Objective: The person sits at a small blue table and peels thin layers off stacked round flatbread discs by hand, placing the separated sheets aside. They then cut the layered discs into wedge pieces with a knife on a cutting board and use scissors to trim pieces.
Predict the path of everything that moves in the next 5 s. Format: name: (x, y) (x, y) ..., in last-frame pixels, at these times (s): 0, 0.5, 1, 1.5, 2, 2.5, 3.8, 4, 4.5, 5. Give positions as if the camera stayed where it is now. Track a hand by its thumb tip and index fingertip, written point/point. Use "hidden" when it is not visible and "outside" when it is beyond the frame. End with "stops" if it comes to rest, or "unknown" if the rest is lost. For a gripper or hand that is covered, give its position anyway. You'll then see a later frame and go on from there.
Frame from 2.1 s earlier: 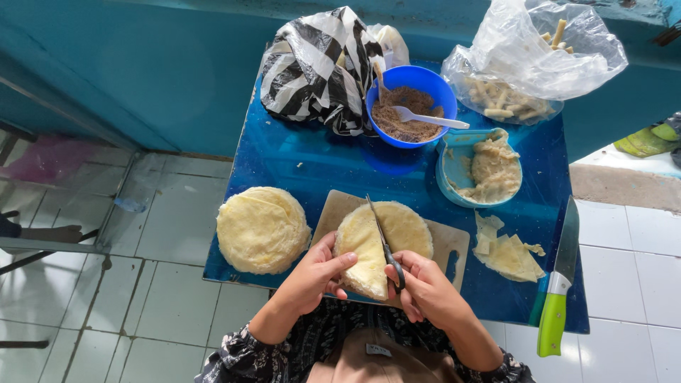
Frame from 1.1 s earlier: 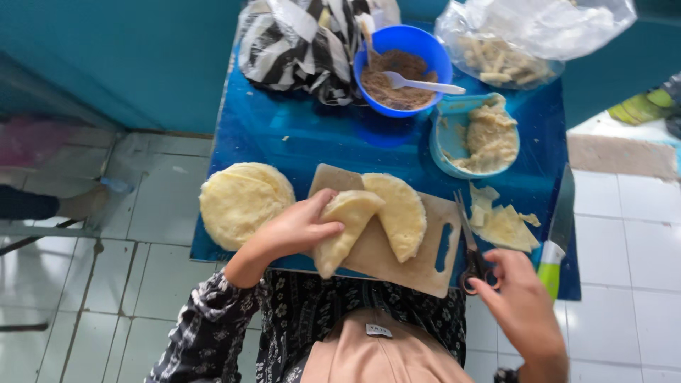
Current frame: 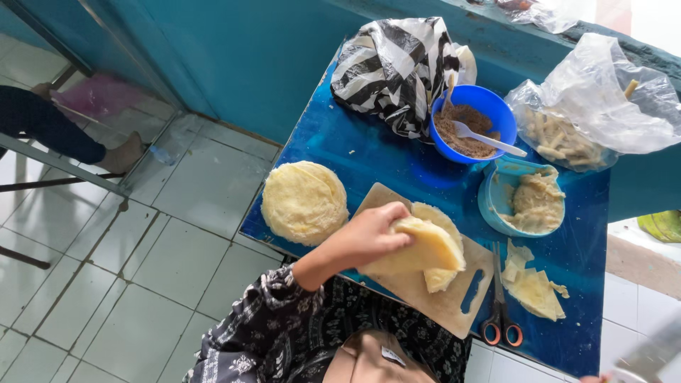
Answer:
green-handled knife: (638, 362) (411, 269) (392, 268) (393, 267) (394, 273) (392, 262) (423, 331) (430, 342) (403, 310) (415, 331)
half-round stack of flatbread: (419, 247) (392, 243) (389, 243) (384, 244) (384, 244) (384, 244) (373, 247) (375, 249) (364, 261) (355, 261)
left hand: (408, 239)/(405, 222) (373, 234)/(368, 215) (369, 235)/(364, 216) (415, 162)/(409, 142) (424, 174)/(414, 134) (415, 163)/(409, 123) (381, 254)/(366, 241) (376, 257)/(366, 239) (365, 254)/(352, 243) (363, 256)/(353, 242)
right hand: (594, 354)/(616, 335) (407, 290)/(418, 265) (394, 287)/(402, 270) (394, 287)/(408, 282) (396, 298)/(413, 292) (394, 276)/(408, 270) (424, 352)/(435, 333) (433, 367)/(440, 344) (399, 328)/(411, 324) (411, 354)/(421, 337)

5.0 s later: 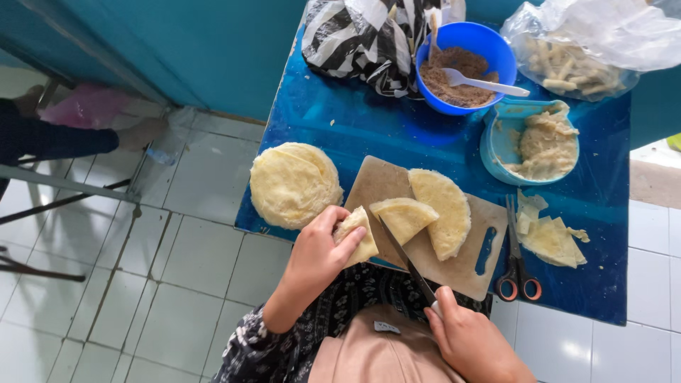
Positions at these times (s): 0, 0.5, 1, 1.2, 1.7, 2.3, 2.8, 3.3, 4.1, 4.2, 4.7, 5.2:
green-handled knife: (430, 296) (531, 307) (537, 287) (537, 291) (538, 300) (531, 294) (515, 276) (416, 248) (417, 255) (418, 257) (421, 270) (419, 258)
half-round stack of flatbread: (356, 236) (415, 213) (390, 141) (358, 107) (343, 108) stops
half-round stack of flatbread: (445, 211) (445, 211) (445, 211) (445, 211) (446, 215) (447, 217) (405, 211) (394, 221) (396, 226) stops
quarter wedge of flatbread: (403, 217) (413, 229) (389, 163) (360, 122) (343, 125) stops
left hand: (365, 229)/(354, 216) (414, 219)/(402, 193) (389, 152)/(376, 131) (370, 108)/(358, 85) (434, 196)/(431, 172) (435, 199)/(439, 183) (391, 209)/(381, 198) (358, 233)/(353, 215) (448, 137)/(450, 102) (455, 147)/(459, 105) (456, 160)/(459, 114) (424, 149)/(421, 112)
right hand: (430, 316)/(439, 298) (525, 326)/(527, 316) (528, 305)/(528, 296) (532, 311)/(530, 304) (533, 317)/(527, 313) (527, 311)/(519, 306) (509, 301)/(504, 286) (416, 270)/(420, 245) (416, 274)/(431, 272) (417, 274)/(433, 273) (418, 287)/(440, 289) (415, 278)/(434, 278)

